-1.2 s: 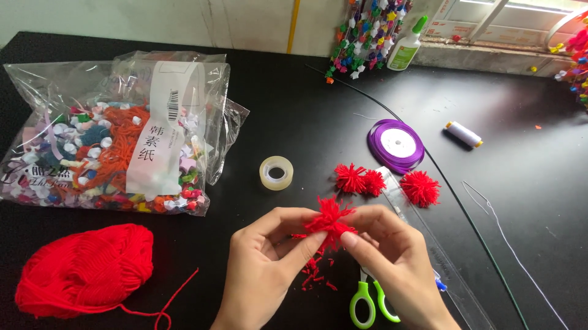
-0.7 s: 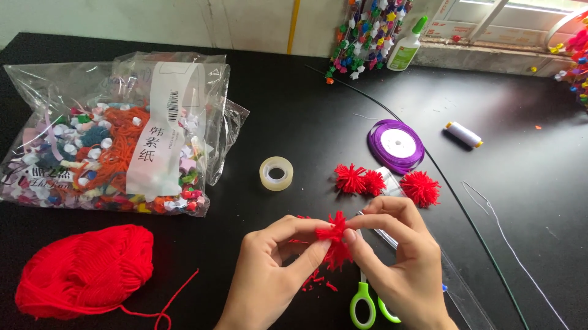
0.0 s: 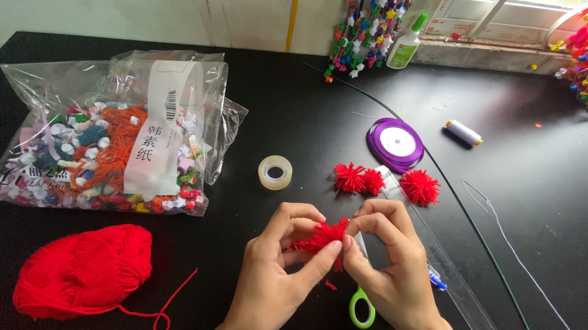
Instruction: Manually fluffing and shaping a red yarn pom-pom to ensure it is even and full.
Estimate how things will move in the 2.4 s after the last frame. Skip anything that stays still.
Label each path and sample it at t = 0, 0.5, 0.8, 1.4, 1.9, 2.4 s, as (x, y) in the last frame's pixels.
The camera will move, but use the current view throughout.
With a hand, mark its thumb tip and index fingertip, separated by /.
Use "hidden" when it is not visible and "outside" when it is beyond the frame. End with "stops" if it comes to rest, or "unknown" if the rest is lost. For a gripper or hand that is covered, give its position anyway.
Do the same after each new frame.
left hand: (338, 249)/(324, 225) (333, 242)/(319, 243) (332, 244)/(333, 243) (328, 239)/(325, 240) (323, 238)/(325, 241) (337, 246)/(332, 247)

